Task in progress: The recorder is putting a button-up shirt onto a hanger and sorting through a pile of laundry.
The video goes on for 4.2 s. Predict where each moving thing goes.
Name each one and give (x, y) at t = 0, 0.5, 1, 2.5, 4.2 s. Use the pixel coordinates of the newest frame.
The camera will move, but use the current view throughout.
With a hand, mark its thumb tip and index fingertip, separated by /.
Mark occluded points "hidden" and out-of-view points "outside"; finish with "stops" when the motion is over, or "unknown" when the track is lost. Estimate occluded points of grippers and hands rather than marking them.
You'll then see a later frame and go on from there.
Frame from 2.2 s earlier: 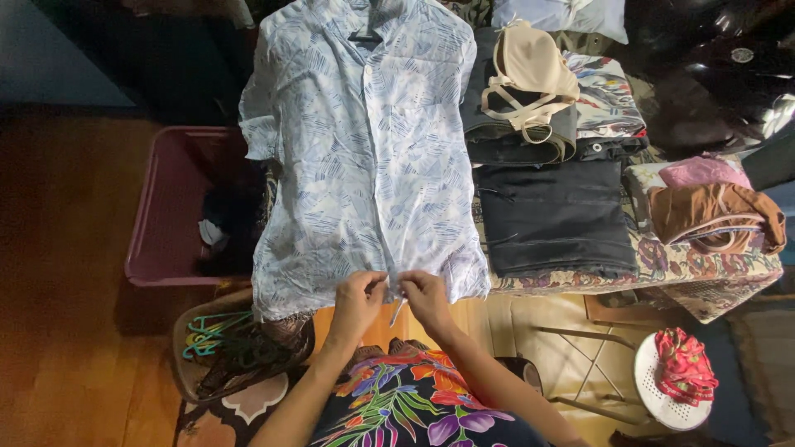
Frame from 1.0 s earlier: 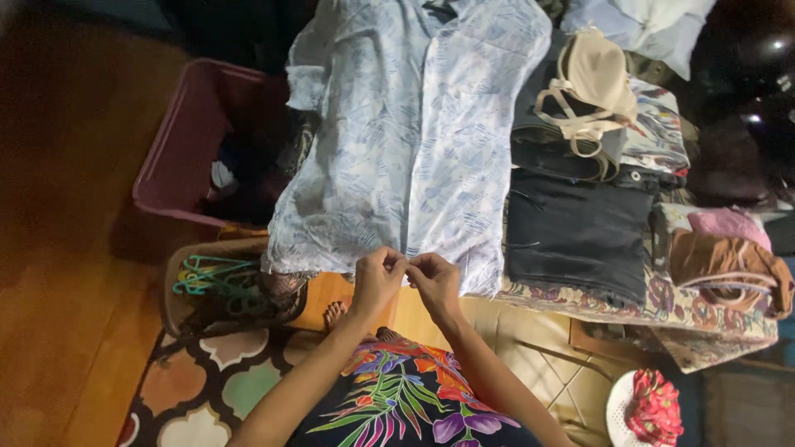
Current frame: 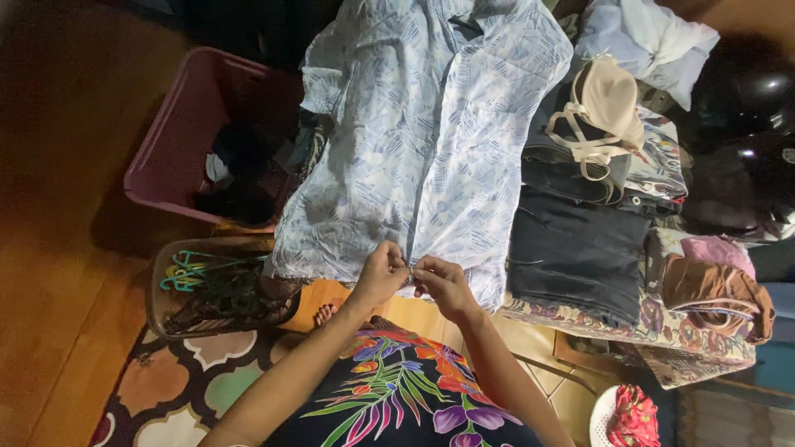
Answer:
light blue patterned shirt on hanger: (420, 147) (421, 149) (414, 144) (403, 163) outside
left hand: (407, 269)/(400, 258) (409, 253)/(406, 247) (405, 269)/(405, 263) (326, 324)/(324, 320) (244, 251)/(204, 255)
right hand: (417, 271)/(415, 272) (423, 263)/(422, 260) (411, 276)/(413, 271) (528, 98)/(537, 89) outside

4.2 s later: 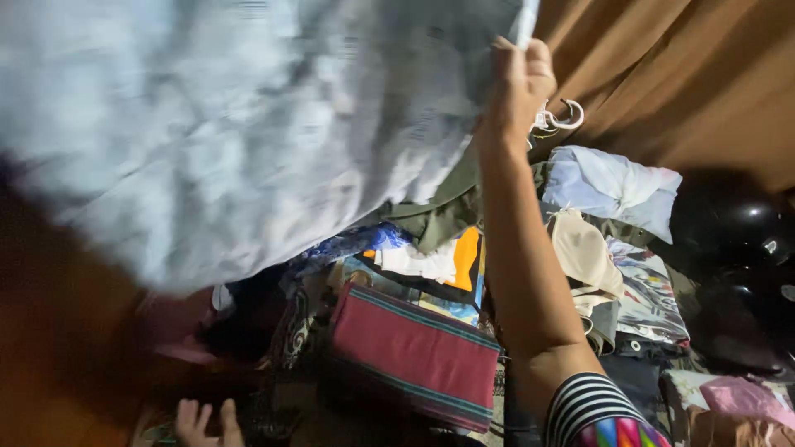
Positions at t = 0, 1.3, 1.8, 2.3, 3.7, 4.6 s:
light blue patterned shirt on hanger: (261, 112) (447, 130) stops
beige bra: (581, 258) (581, 258) (581, 258) (552, 228) (598, 260) (618, 255)
folded gray garment: (590, 317) (590, 317) (568, 277) (612, 247) (645, 279) (649, 277)
folded multicolor print, red and black clothes: (646, 296) (646, 296) (646, 296) (646, 296) (670, 294) (698, 295)
left hand: (222, 397)/(180, 404) (300, 343)/(304, 328) (474, 298)/(474, 271) (582, 284)/(540, 227) (615, 304)/(588, 260) (597, 357)/(608, 281)
right hand: (505, 41)/(507, 48) (586, 278)/(590, 279) (587, 312)/(573, 315) (547, 293)/(572, 280) (654, 312)/(661, 319) (686, 311)/(691, 316)

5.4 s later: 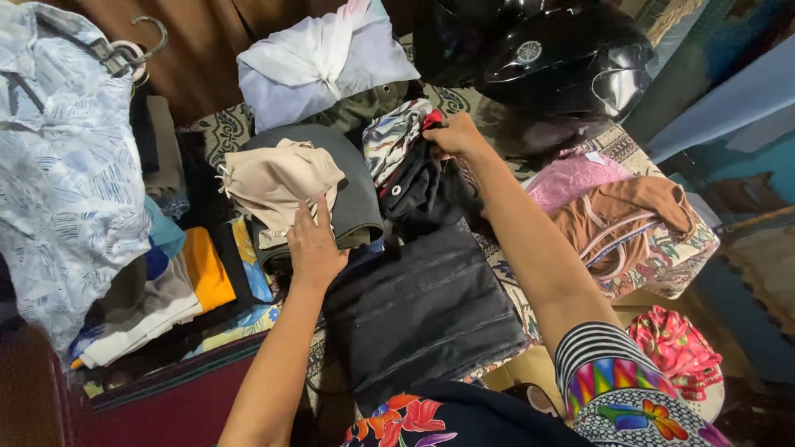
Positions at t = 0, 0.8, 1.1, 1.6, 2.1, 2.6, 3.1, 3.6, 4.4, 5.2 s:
beige bra: (282, 184) (276, 190) (265, 195) stops
folded gray garment: (329, 186) (323, 191) (312, 194) (309, 210) stops
folded black pants: (425, 310) (425, 310) (425, 310) (393, 319) (390, 321) (422, 321) (471, 212) (455, 295) (214, 398) (216, 415)
left hand: (347, 251)/(317, 195) (343, 261)/(313, 203) (337, 263)/(302, 206) (359, 362)/(314, 335) (345, 349)/(335, 336) (357, 370)/(334, 338) (354, 323)/(290, 256) (392, 320)/(371, 314) outside/(73, 437) (123, 443)/(118, 444)
right hand: (424, 134)/(433, 139) (440, 206)/(455, 196) (431, 210)/(450, 185) (447, 306)/(460, 291) (396, 293)/(387, 257) (391, 311)/(382, 291) (574, 201)/(545, 162) (495, 298)/(515, 289) (302, 388)/(311, 367) unknown

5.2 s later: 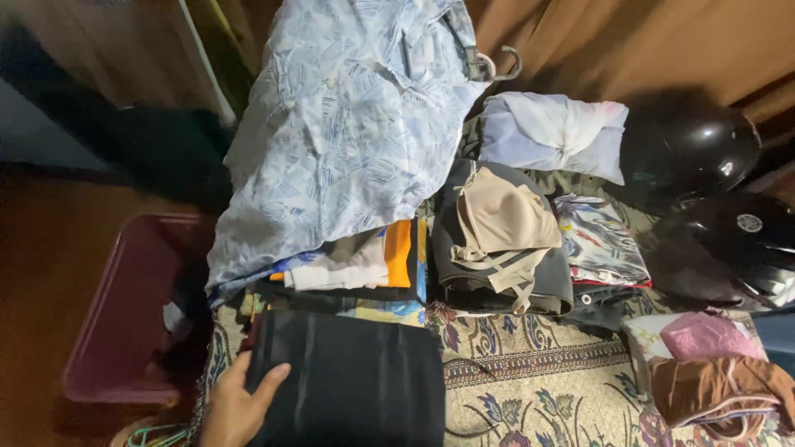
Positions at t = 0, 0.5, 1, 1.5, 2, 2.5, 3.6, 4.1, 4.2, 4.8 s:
folded white garment: (338, 269) (358, 278) (371, 239) (374, 239) (372, 238) (370, 233) (345, 240) (385, 245) (383, 240) (380, 264)
folded orange garment: (397, 253) (397, 253) (402, 247) (393, 260) (402, 242) (407, 232) (407, 229) (399, 256) (394, 255) (413, 251)
left hand: (288, 365)/(263, 360) (365, 306)/(369, 271) (362, 246)/(361, 237) (369, 235)/(358, 228) (369, 251)/(363, 242) (361, 235)/(354, 227) (379, 256)/(387, 222) (375, 269)/(376, 253) (376, 258)/(373, 241) (357, 281)/(368, 266)

